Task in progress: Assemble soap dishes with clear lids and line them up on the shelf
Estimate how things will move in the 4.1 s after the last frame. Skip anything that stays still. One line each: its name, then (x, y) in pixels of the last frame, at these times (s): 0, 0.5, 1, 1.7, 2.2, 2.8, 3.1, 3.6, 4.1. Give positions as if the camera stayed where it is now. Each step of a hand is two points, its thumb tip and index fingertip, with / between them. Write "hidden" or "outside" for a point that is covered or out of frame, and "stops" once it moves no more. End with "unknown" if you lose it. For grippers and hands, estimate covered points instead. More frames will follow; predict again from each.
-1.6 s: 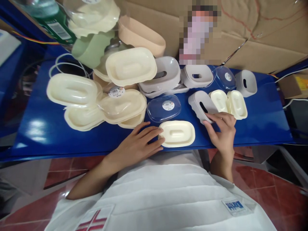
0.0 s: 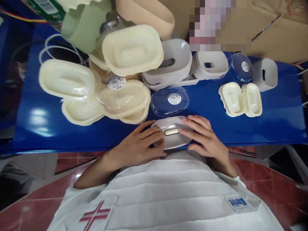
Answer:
cream soap dish base: (171, 132) (168, 139) (170, 140) (168, 131) (171, 129) (168, 126) (167, 125) (169, 118) (182, 107)
gray slotted soap dish insert: (171, 132) (169, 140) (171, 140) (170, 131) (174, 129) (172, 126) (171, 127) (171, 120) (184, 107)
clear lid with sticker: (170, 101) (170, 101) (178, 108) (191, 105) (179, 124) (172, 123) (172, 124) (173, 117) (185, 105)
left hand: (165, 151)/(163, 146) (165, 157)/(158, 151) (164, 154)/(158, 151) (162, 146)/(161, 139) (163, 145)/(165, 140) (161, 143)/(163, 137) (163, 141)/(162, 136) (149, 142)/(154, 142) (125, 108)/(110, 91)
right hand: (187, 145)/(180, 128) (189, 139)/(181, 116) (186, 126)/(182, 112) (191, 120)/(196, 101) (184, 143)/(191, 128) (180, 139)/(177, 127) (181, 136)/(176, 127) (184, 130)/(181, 119) (189, 123)/(192, 108)

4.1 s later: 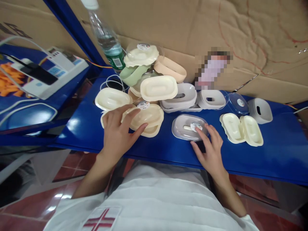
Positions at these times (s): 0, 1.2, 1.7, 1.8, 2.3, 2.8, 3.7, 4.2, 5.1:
cream soap dish base: (188, 128) (201, 123) stops
gray slotted soap dish insert: (190, 128) (204, 123) stops
clear lid with sticker: (191, 126) (208, 121) stops
cream soap dish base: (159, 88) (159, 88) (159, 88) (159, 88) (159, 88) (159, 88) (159, 89) (152, 75) (178, 149)
gray slotted soap dish insert: (180, 95) (180, 95) (180, 95) (180, 95) (180, 95) (180, 95) (180, 96) (198, 129) (192, 142)
left hand: (145, 123)/(140, 111) (140, 125)/(142, 124) (142, 126)/(143, 126) (142, 126)/(144, 126) (146, 130)/(148, 131) (142, 128)/(144, 128) (151, 103)/(153, 96) (142, 101)/(144, 92) (165, 156)/(173, 151)
right hand: (193, 143)/(196, 129) (187, 151)/(186, 135) (187, 149)/(185, 136) (187, 149)/(184, 137) (187, 149)/(183, 138) (186, 148)/(183, 137) (189, 110)/(183, 99) (210, 148)/(211, 141) (204, 152)/(203, 151)

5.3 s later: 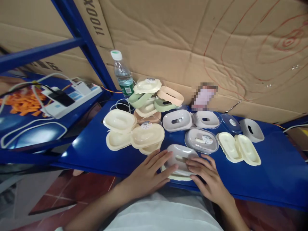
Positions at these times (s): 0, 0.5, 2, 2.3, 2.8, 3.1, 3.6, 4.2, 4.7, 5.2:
cream soap dish base: (177, 176) (180, 165) (179, 161) (178, 160) (176, 160) (176, 159) (191, 168) (264, 165) (265, 164) hidden
gray slotted soap dish insert: (182, 160) (180, 165) (179, 161) (181, 162) (178, 160) (178, 159) (193, 169) (284, 167) (282, 166) hidden
clear lid with sticker: (145, 132) (145, 132) (160, 145) (180, 159) (178, 158) (178, 157) (194, 166) (290, 167) (291, 167) hidden
left hand: (167, 177)/(176, 168) (167, 178)/(175, 171) (148, 156)/(151, 147) (170, 172)/(177, 165) (169, 176)/(170, 166) (169, 175)/(168, 167) (169, 179)/(177, 167) (171, 175)/(174, 169) stops
right hand: (192, 176)/(188, 172) (192, 182)/(188, 176) (193, 178)/(194, 156) (193, 179)/(194, 159) (194, 175)/(187, 163) (191, 177)/(186, 163) (203, 183)/(202, 166) (274, 178)/(302, 173) (283, 183)/(305, 173) unknown

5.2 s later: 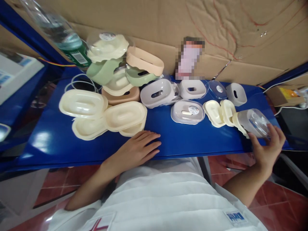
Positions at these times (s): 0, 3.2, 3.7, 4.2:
left hand: (158, 150)/(161, 145) (158, 151)/(158, 147) (157, 153)/(158, 148) (117, 137)/(121, 132)

